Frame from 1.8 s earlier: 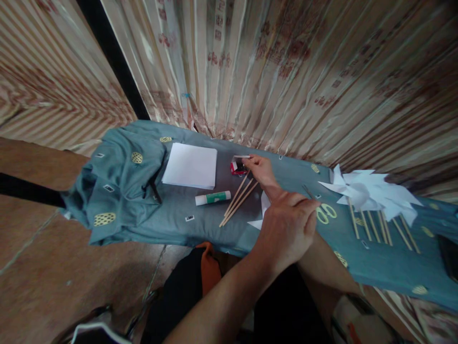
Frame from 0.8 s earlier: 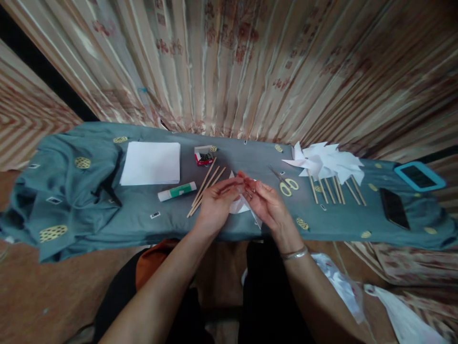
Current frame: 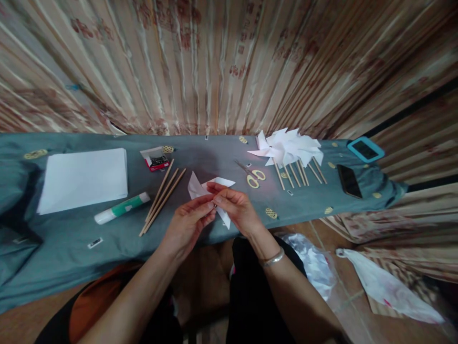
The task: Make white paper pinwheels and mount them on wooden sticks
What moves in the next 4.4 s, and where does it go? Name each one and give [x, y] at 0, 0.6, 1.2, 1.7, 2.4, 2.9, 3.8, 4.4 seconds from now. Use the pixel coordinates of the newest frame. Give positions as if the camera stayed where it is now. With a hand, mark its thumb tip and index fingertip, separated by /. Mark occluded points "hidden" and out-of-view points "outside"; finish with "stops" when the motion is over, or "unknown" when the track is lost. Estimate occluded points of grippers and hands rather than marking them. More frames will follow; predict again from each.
small metal pin: hidden hidden [217, 206] [213, 220] [212, 217] [215, 208] [226, 196] [224, 198]
left hand: [219, 203]/[215, 198] [218, 204]/[216, 197] [220, 209]/[217, 203] [218, 218]/[216, 214] [217, 212]/[214, 204] [216, 207]/[212, 197] [204, 215]/[206, 203] [193, 205]/[181, 188]
right hand: [214, 197]/[215, 202] [214, 210]/[216, 205] [216, 213]/[218, 213] [214, 224]/[212, 221] [212, 221]/[208, 215] [213, 211]/[207, 208] [227, 198]/[228, 196] [225, 199]/[226, 198]

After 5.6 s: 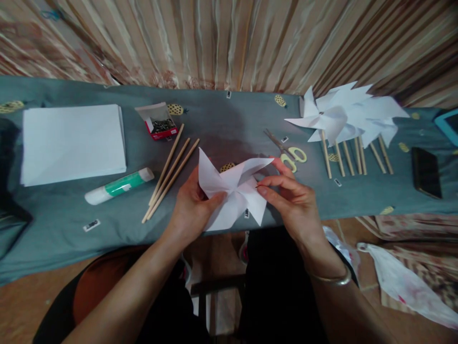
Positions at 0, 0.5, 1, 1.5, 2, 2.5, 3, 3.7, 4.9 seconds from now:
small metal pin: [255, 185] [242, 192] [243, 193] [241, 194] [241, 194] [239, 194] [239, 192] [242, 193] [245, 199]
left hand: [230, 192]/[218, 169] [235, 192]/[220, 164] [239, 194]/[226, 165] [237, 194]/[228, 170] [237, 194]/[229, 171] [239, 195]/[230, 174] [243, 193]/[229, 175] [237, 187]/[222, 166] [235, 189]/[222, 173]
right hand: [258, 188]/[260, 186] [246, 197]/[244, 197] [248, 196]/[245, 195] [247, 195]/[243, 195] [246, 195]/[242, 195] [243, 195]/[242, 195] [242, 195]/[247, 188] [250, 195]/[249, 196] [248, 204]/[244, 202]

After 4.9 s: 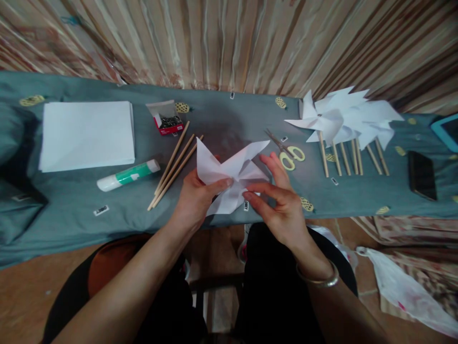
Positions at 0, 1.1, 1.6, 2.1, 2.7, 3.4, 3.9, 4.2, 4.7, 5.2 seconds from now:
white paper pinwheel: [234, 180] [233, 183] [235, 176] [212, 162] [215, 167] [225, 168] [238, 176] stops
small metal pin: [245, 190] [241, 184] [243, 184] [272, 185] [260, 192] [263, 189] [241, 181] stops
left hand: [236, 179]/[224, 166] [243, 182]/[225, 160] [233, 174]/[219, 156] [214, 163]/[200, 149] [215, 165]/[203, 155] [224, 169]/[208, 151] [244, 177]/[224, 156] [244, 180]/[226, 158] stops
right hand: [248, 194]/[244, 193] [245, 187]/[242, 187] [251, 185]/[246, 183] [278, 189]/[276, 185] [262, 193]/[260, 194] [265, 193]/[262, 195] [246, 185]/[240, 186] stops

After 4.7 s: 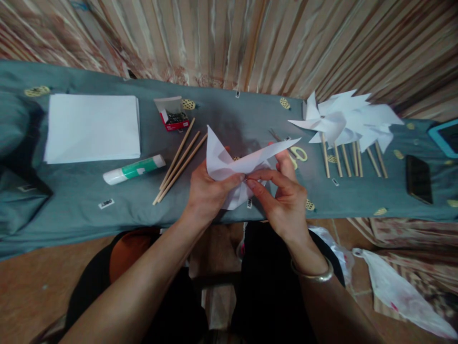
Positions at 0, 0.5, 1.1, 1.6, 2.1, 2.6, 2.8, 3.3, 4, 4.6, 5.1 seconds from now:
right hand: [250, 181]/[248, 181] [249, 181]/[248, 181] [249, 182]/[249, 181] [248, 182]/[247, 183] [248, 182]/[248, 182] [248, 181]/[248, 180] [248, 179]/[256, 167] [250, 184]/[264, 146] [249, 187]/[254, 154] stops

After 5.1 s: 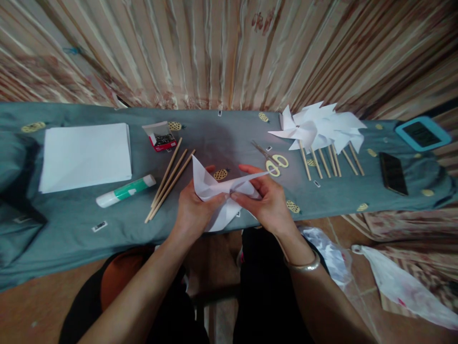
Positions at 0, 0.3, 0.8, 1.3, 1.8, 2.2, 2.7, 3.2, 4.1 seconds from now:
right hand: [231, 196]/[237, 168] [231, 196]/[236, 170] [231, 195]/[236, 170] [229, 194]/[234, 171] [230, 193]/[233, 173] [229, 193]/[233, 174] [229, 194]/[233, 171] [229, 195]/[233, 180] [241, 197]/[234, 188]

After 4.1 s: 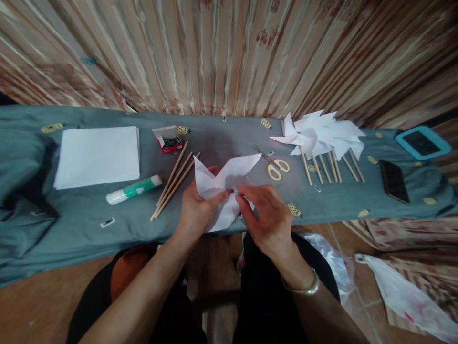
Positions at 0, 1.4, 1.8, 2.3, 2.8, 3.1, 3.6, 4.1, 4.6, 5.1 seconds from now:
white paper pinwheel: [225, 189] [228, 191] [229, 193] [229, 192] [229, 192] [227, 192] [226, 194] [224, 193] [221, 195] [219, 197]
left hand: [231, 191]/[216, 171] [232, 194]/[221, 173] [236, 197]/[224, 178] [233, 196]/[225, 172] [232, 194]/[224, 185] [231, 195]/[223, 182] [231, 197]/[224, 186] [232, 197]/[221, 184] [228, 197]/[219, 186] [221, 199]/[212, 184]
right hand: [244, 198]/[237, 189] [241, 197]/[235, 193] [239, 199]/[233, 196] [236, 199]/[232, 195] [235, 199]/[230, 197] [233, 199]/[227, 195] [234, 201]/[228, 199] [233, 199]/[227, 200] [230, 205]/[223, 205] [254, 181]/[250, 179]

